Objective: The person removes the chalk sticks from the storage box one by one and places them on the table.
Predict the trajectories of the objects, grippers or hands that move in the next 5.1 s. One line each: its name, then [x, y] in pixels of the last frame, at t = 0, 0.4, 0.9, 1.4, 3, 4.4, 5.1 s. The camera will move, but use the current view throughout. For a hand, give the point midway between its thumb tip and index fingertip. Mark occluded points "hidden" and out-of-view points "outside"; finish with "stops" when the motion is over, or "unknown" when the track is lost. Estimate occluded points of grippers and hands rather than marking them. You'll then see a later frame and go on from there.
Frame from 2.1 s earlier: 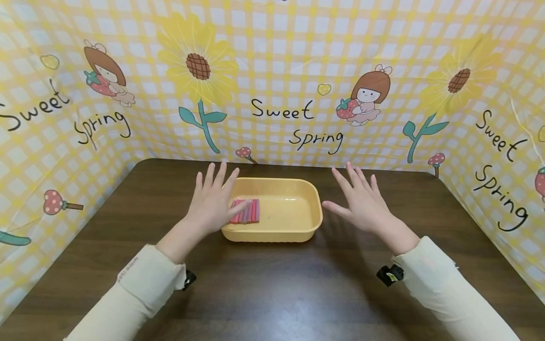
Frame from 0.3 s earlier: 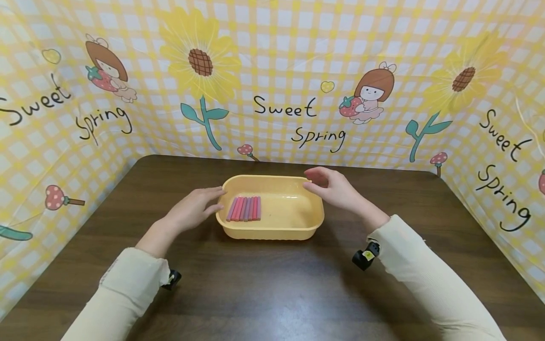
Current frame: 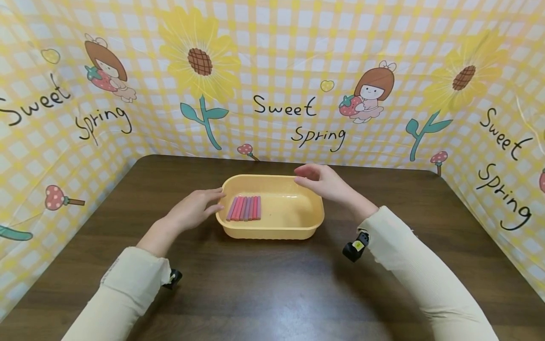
right hand: [285, 175] [277, 172] [268, 168] [261, 178] [253, 202] [254, 208] [257, 202]

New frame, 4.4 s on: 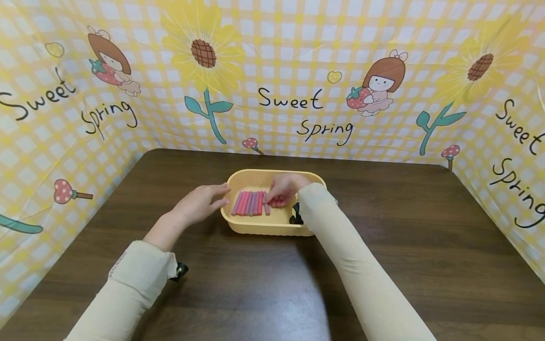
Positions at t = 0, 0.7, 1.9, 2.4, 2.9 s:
mauve chalk stick: [267, 204] [267, 201] [291, 181] [305, 183] [318, 187]
right hand: [259, 203] [262, 197] [283, 182] [297, 184] [310, 189]

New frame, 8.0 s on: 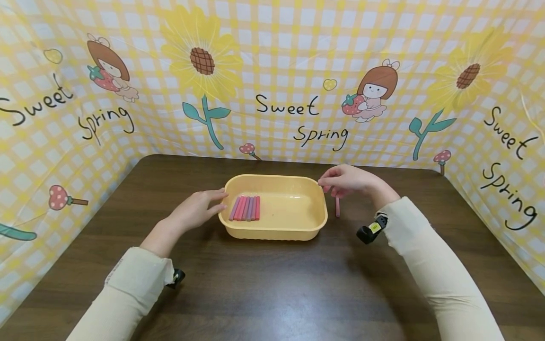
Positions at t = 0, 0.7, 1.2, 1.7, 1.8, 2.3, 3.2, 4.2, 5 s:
right hand: [310, 183] [285, 181] [274, 181] [264, 186] [262, 187] [257, 192] [254, 203] [252, 206] [258, 198]

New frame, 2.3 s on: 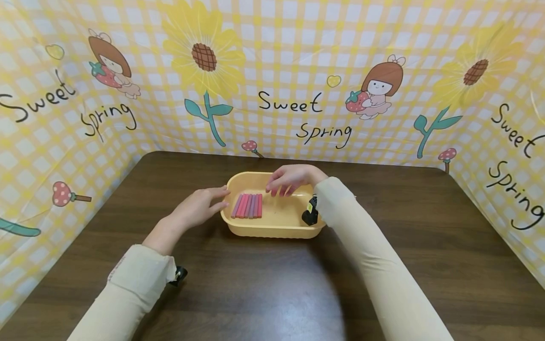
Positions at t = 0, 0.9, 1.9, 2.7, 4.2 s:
bright pink chalk stick: [260, 206] [260, 206] [260, 206] [268, 199] [295, 186]
right hand: [259, 189] [256, 200] [254, 203] [260, 195] [286, 186]

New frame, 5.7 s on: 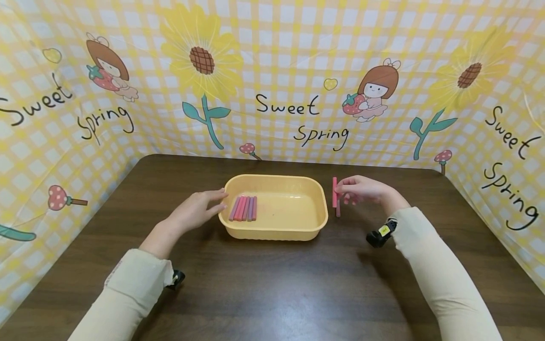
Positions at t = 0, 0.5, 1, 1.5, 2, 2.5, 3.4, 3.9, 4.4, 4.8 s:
bright pink chalk stick: [335, 192] [342, 198] [344, 203] stops
right hand: [326, 192] [333, 198] [335, 204] [334, 205] [334, 205] [335, 205] [316, 184] [295, 183] [275, 183] [265, 185]

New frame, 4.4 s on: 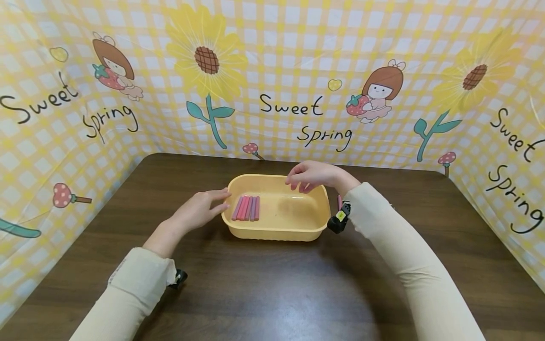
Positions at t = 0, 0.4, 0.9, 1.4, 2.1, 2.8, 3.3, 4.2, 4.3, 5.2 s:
dusty pink chalk stick: [257, 208] [257, 208] [257, 208] [257, 208] [257, 208] [258, 209] [262, 203] [279, 187] [281, 188] [312, 188]
right hand: [278, 183] [268, 185] [258, 193] [253, 202] [251, 205] [251, 206] [256, 200] [271, 188] [272, 188] [303, 188]

